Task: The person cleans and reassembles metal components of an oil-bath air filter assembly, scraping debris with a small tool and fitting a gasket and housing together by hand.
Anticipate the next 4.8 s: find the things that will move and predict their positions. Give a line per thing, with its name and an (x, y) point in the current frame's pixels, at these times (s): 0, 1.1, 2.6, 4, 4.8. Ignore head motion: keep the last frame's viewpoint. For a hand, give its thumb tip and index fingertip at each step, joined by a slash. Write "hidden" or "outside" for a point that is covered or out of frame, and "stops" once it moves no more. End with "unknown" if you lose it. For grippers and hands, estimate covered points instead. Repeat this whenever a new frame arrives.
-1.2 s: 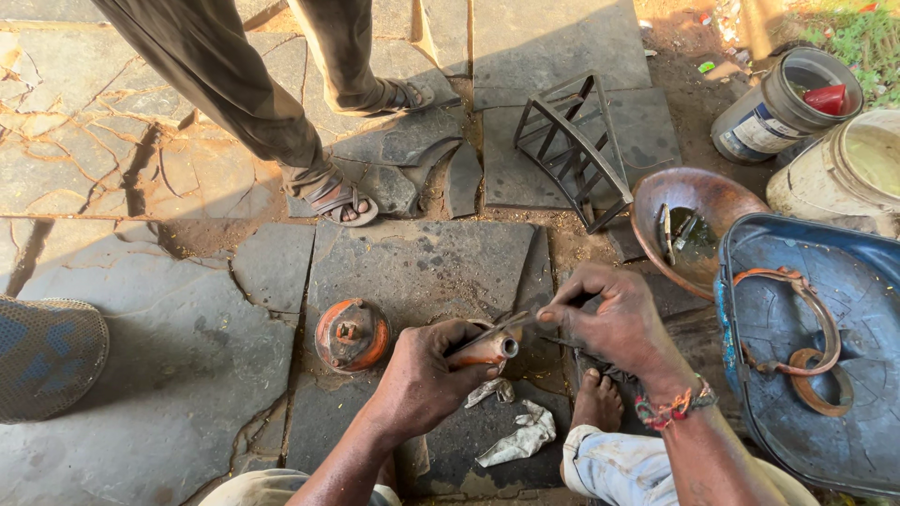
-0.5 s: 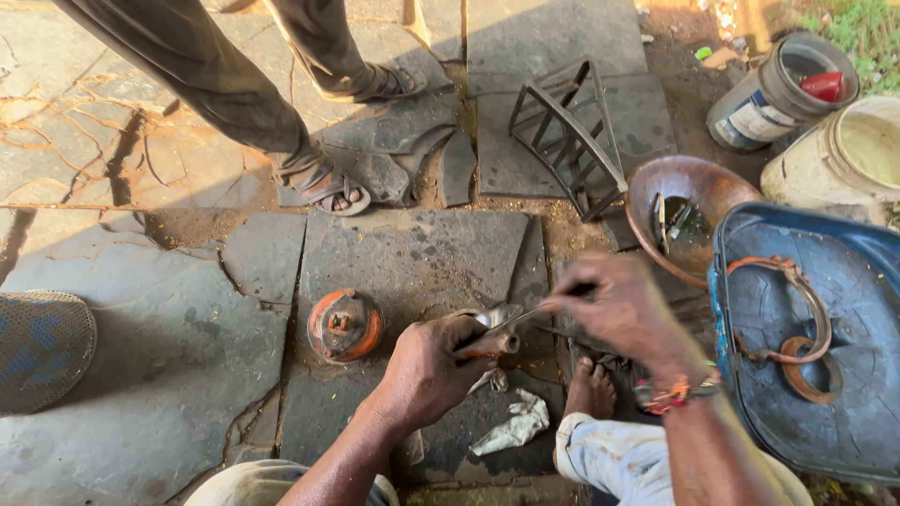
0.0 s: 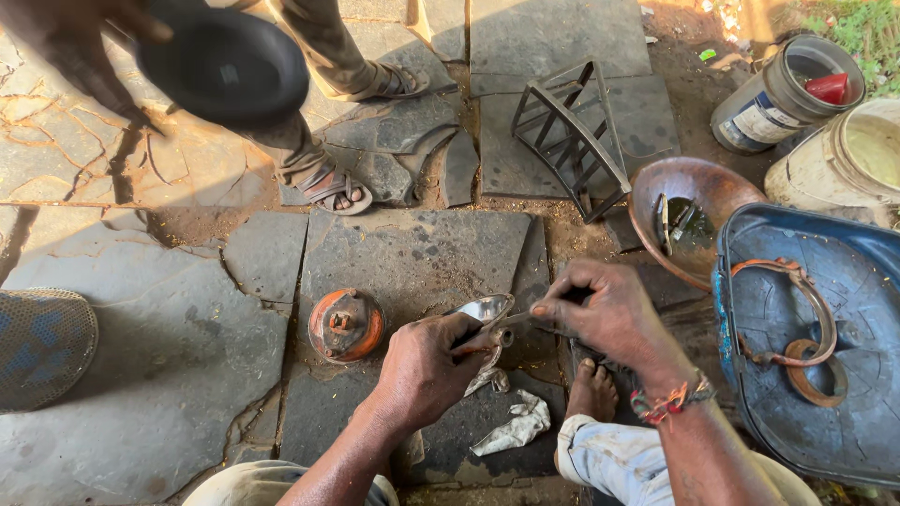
orange round metal cover with spout: (480, 335) (479, 333) (458, 319) (497, 329) (502, 309)
thin metal scraping blade: (517, 319) (507, 329) (498, 424) (499, 432) (499, 432)
left hand: (493, 350)/(471, 346) (486, 355)/(477, 342) (434, 292)/(438, 294) (415, 279)/(424, 277) (413, 298)/(429, 297)
right hand: (541, 309)/(554, 301) (524, 329)/(540, 318) (512, 387)/(512, 373) (508, 320)/(516, 327) (559, 281)/(542, 278)

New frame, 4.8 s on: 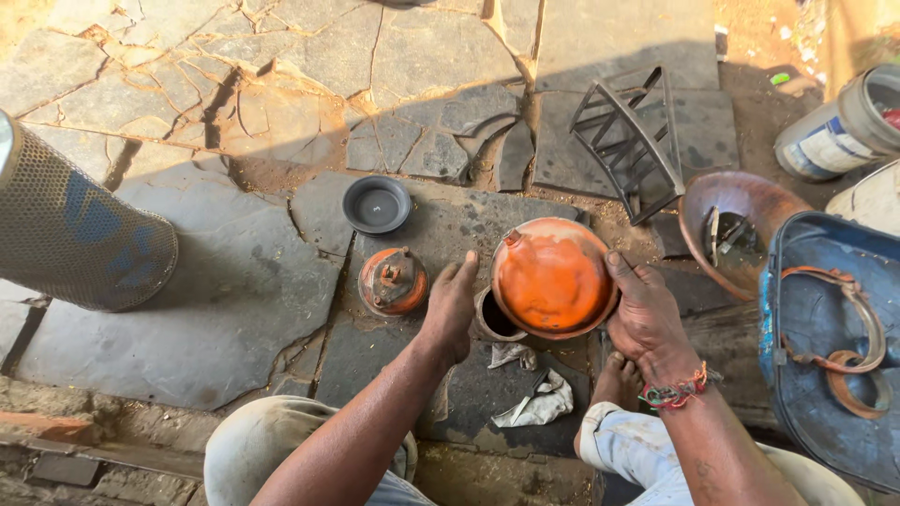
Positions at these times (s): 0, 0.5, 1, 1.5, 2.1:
orange round metal cover with spout: (554, 278) (523, 267) (538, 294) (549, 298) (550, 305)
left hand: (473, 256)/(485, 261) (464, 245)/(482, 241) (505, 260)/(523, 269) (513, 260)/(523, 277) (526, 266)/(535, 268)
right hand: (614, 257)/(597, 255) (581, 237)/(562, 240) (590, 256)/(574, 253) (601, 256)/(588, 256) (598, 257)/(582, 258)

